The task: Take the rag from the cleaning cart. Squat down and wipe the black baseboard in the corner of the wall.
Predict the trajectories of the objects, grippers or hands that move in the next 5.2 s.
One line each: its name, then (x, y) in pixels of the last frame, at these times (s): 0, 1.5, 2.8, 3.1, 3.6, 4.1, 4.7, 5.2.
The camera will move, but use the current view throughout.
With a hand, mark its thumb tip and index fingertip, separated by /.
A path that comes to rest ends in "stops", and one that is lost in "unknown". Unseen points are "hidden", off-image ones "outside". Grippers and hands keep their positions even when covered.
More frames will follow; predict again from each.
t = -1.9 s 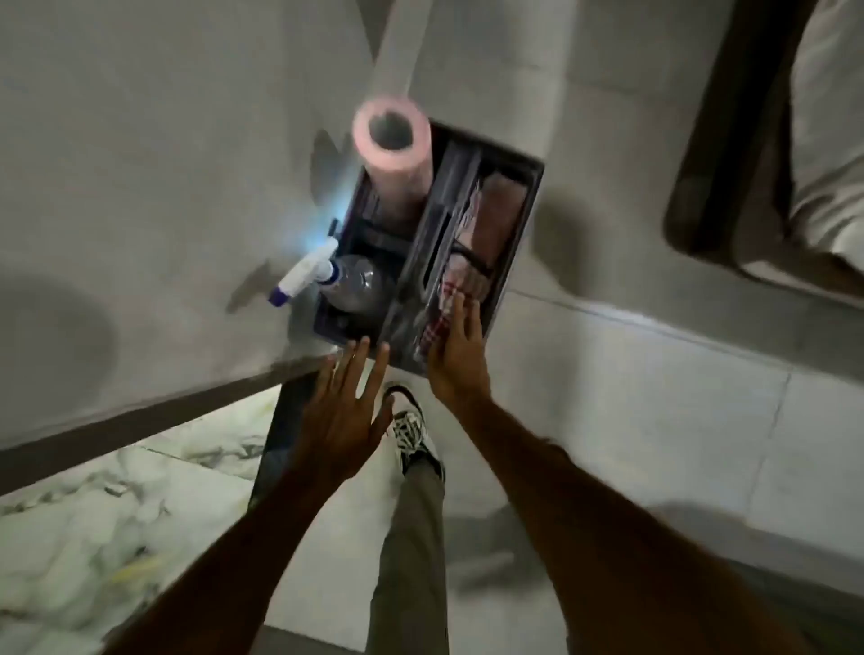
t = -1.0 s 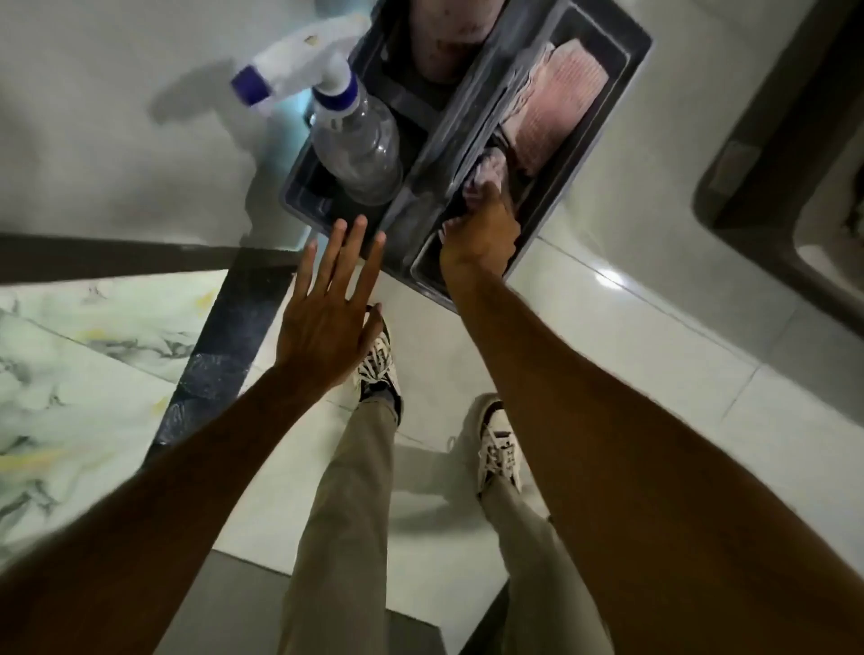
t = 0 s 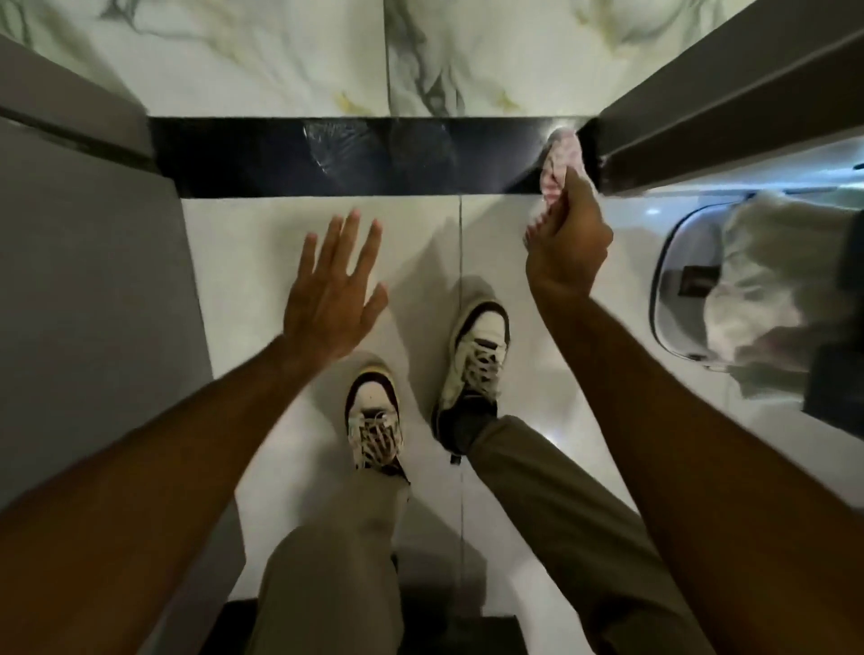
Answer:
pink and white patterned rag: (558, 176) (565, 170) (480, 129) (550, 204) (457, 186) (380, 168) (323, 179) (261, 167)
left hand: (385, 280)/(374, 219) (419, 252)/(422, 214) (431, 249)/(432, 211) (430, 245)/(428, 209) (386, 264)/(383, 225) (348, 264)/(334, 231) (324, 259)/(297, 229) (302, 256)/(269, 236)
right hand: (563, 207)/(570, 180) (543, 187)/(564, 158) (466, 150)/(477, 116) (527, 220)/(549, 197) (447, 219)/(446, 186) (378, 202)/(370, 168) (333, 214)/(317, 183) (274, 201)/(254, 170)

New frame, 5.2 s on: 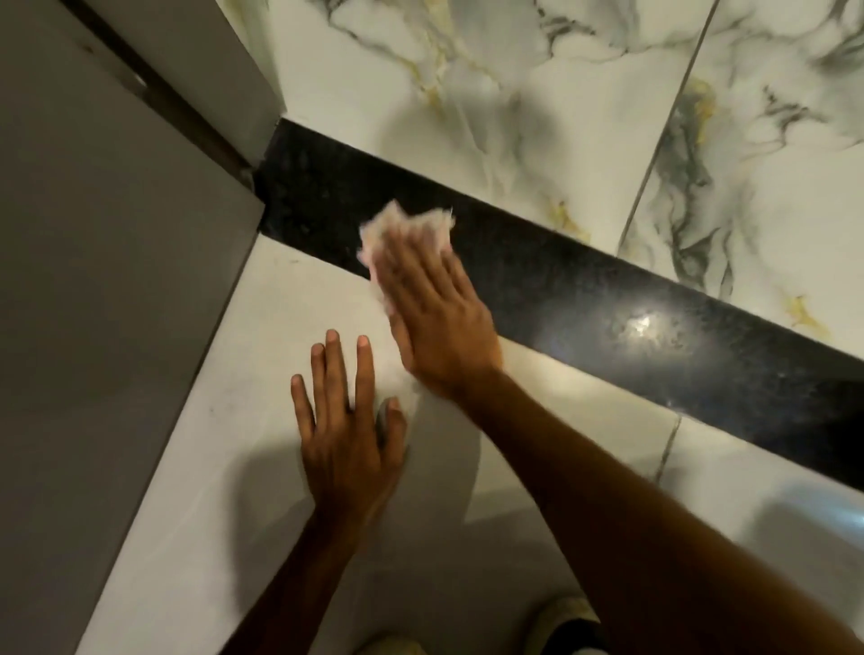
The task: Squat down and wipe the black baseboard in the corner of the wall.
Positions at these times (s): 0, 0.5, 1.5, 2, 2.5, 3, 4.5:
pink and white patterned rag: (404, 243) (383, 185) (445, 182) (716, 308) (863, 426) outside (815, 480)
left hand: (388, 394)/(353, 341) (351, 379)/(312, 331) (362, 381)/(332, 331) (508, 423)/(503, 358) (590, 441)/(609, 374) (599, 470)/(626, 404) (635, 510)/(653, 432)
right hand: (393, 297)/(388, 241) (360, 224)/(367, 166) (410, 216)/(429, 161) (666, 328)/(711, 290) (801, 443)/(854, 416) (799, 473)/(850, 448) (727, 507)/(819, 470)

